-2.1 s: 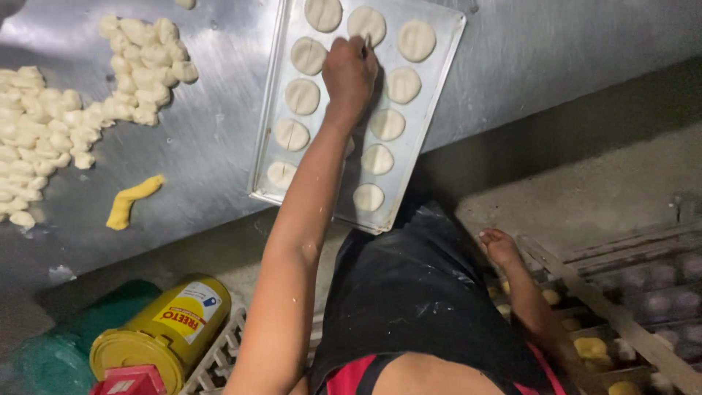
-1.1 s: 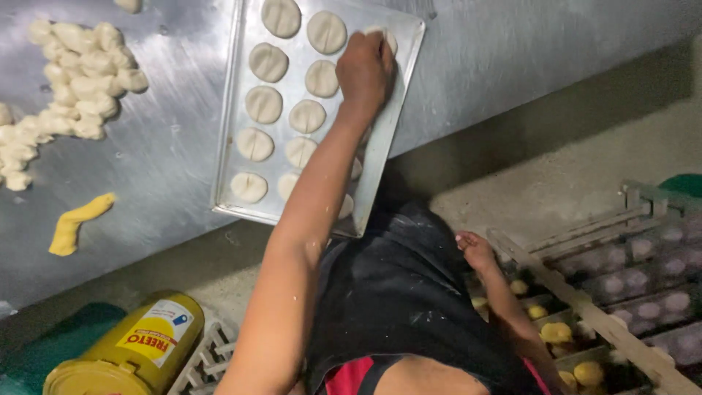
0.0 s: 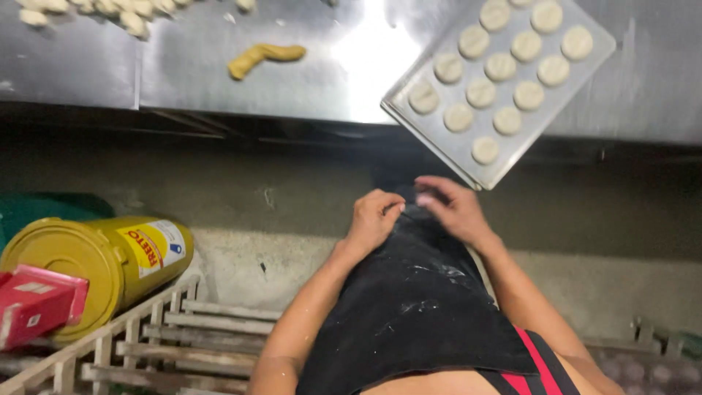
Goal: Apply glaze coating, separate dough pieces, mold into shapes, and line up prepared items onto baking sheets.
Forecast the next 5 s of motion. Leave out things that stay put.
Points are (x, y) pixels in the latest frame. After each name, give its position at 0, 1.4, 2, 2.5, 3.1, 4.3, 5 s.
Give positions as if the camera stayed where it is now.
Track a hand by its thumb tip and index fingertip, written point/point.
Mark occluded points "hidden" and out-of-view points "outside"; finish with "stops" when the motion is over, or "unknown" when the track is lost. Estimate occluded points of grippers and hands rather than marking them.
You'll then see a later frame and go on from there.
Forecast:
pink plastic glaze scoop: hidden outside outside outside outside outside (252, 26)
yellow-handled brush: hidden outside outside outside outside (215, 2) (370, 27)
small scoring blade: (404, 204) outside hidden hidden hidden hidden hidden
left hand: (400, 204)/(401, 198) (51, 14)/(61, 15) outside outside outside (176, 98)/(194, 89) (317, 125)/(322, 119)
right hand: (423, 196)/(421, 179) outside outside outside outside (208, 8)/outside (366, 29)/(378, 23)

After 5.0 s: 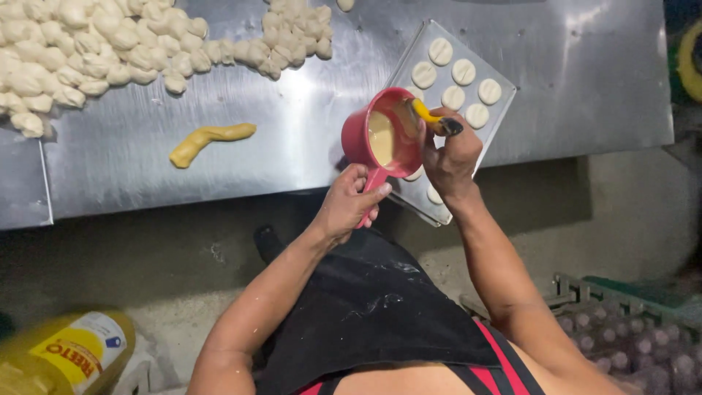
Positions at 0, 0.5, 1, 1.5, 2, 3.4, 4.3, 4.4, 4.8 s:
pink plastic glaze scoop: (386, 134) (363, 131) (301, 195) (313, 166) (322, 159) (292, 176) (305, 110) (295, 90) outside
yellow-handled brush: (426, 114) (456, 111) (514, 38) (564, 86) (483, 144) (551, 47) (421, 34) (312, 45) outside
left hand: (388, 185)/(379, 178) (374, 191)/(360, 184) (330, 245)/(323, 240) (338, 217)/(331, 215) (353, 214)/(344, 210) (346, 222)/(333, 218) (329, 170)/(319, 161) (314, 152)/(307, 140) outside
right hand: (424, 116)/(436, 113) (448, 114)/(453, 104) (527, 22)/(532, 24) (553, 92)/(559, 85) (472, 155)/(468, 156) (534, 54)/(544, 49) (407, 52)/(410, 29) (329, 65)/(326, 29) (373, 93)/(377, 72)

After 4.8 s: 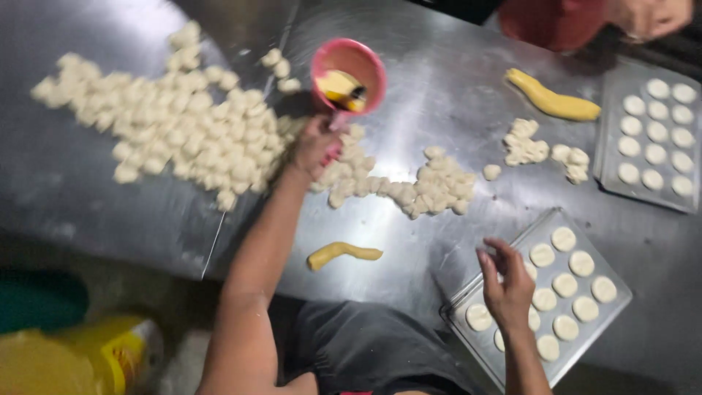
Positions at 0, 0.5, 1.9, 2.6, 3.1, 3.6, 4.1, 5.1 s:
metal baking tray of scored dough rounds: (542, 298) (537, 330) outside (615, 265) stops
shiny metal baking tray: hidden hidden (560, 360) (533, 338) (527, 288) stops
pink plastic glaze scoop: (347, 77) (343, 46) hidden (298, 86) stops
yellow-handled brush: (342, 94) (386, 35) hidden (429, 106) hidden hidden hidden hidden
thin yellow filling rope: (342, 250) (342, 250) (342, 250) (342, 250) (328, 242) (333, 268) (337, 225) (332, 217)
left hand: (341, 130)/(338, 123) (347, 81)/(330, 72) (637, 339)/(617, 311) (479, 341)/(456, 327) (320, 232)/(306, 214) (290, 266)/(296, 254) (268, 155)/(268, 148) (259, 239)/(259, 228)
right hand: (484, 257)/(492, 243) outside outside outside/(535, 394) (401, 253)/(411, 239) (333, 275)/(327, 254) (353, 244)/(357, 232) (356, 238)/(354, 231)

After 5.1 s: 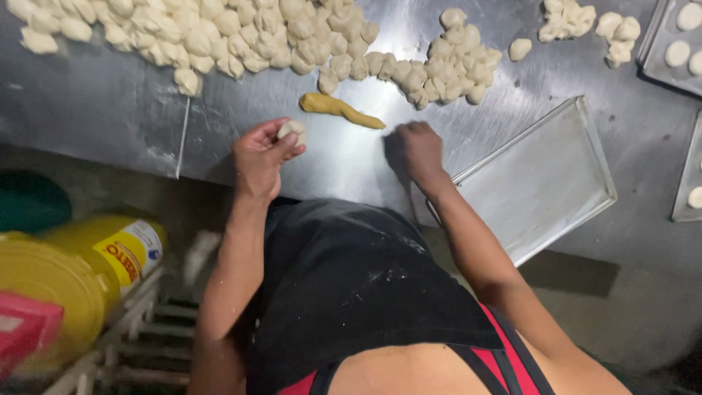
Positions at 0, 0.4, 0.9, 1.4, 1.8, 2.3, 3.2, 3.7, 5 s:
white dough piece: (292, 133) (364, 126) (396, 153) (424, 194) (424, 197) (421, 198) (590, 174) (619, 157) (593, 191)
white dough piece: hidden hidden hidden hidden hidden (337, 144) (378, 169) (384, 185) (352, 130)
small yellow filling piece: hidden (369, 133) (403, 158) hidden hidden hidden hidden hidden hidden
left hand: (292, 139)/(288, 126) (364, 142)/(370, 121) (395, 150)/(397, 142) (421, 187)/(432, 170) (363, 107)/(354, 96) (331, 144)/(323, 133) (372, 172)/(373, 159) (383, 190)/(381, 177) (356, 152)/(353, 119)
right hand: (396, 144)/(397, 136) (374, 145)/(376, 133) (410, 170)/(407, 133) (433, 198)/(431, 183) (432, 199)/(430, 192) (435, 169)/(440, 170) (592, 175)/(600, 169) (592, 163)/(609, 158) (398, 167)/(398, 145)

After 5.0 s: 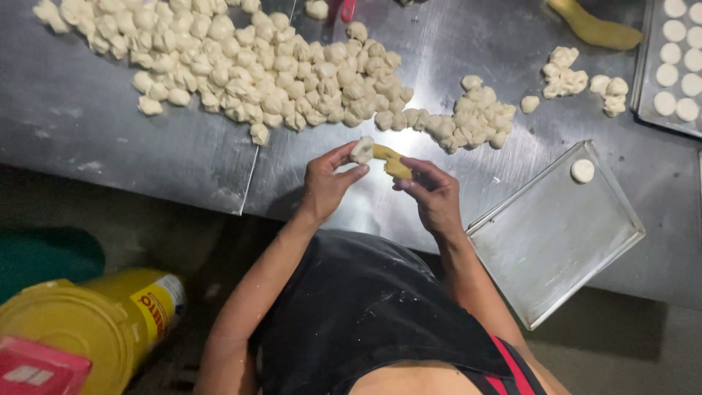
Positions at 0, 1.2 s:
white dough piece: (362, 150) (346, 196)
small yellow filling piece: (397, 170) (349, 195)
left hand: (366, 169)/(362, 142) (337, 203)/(338, 184)
right hand: (403, 181)/(402, 162) (367, 181)/(357, 168)

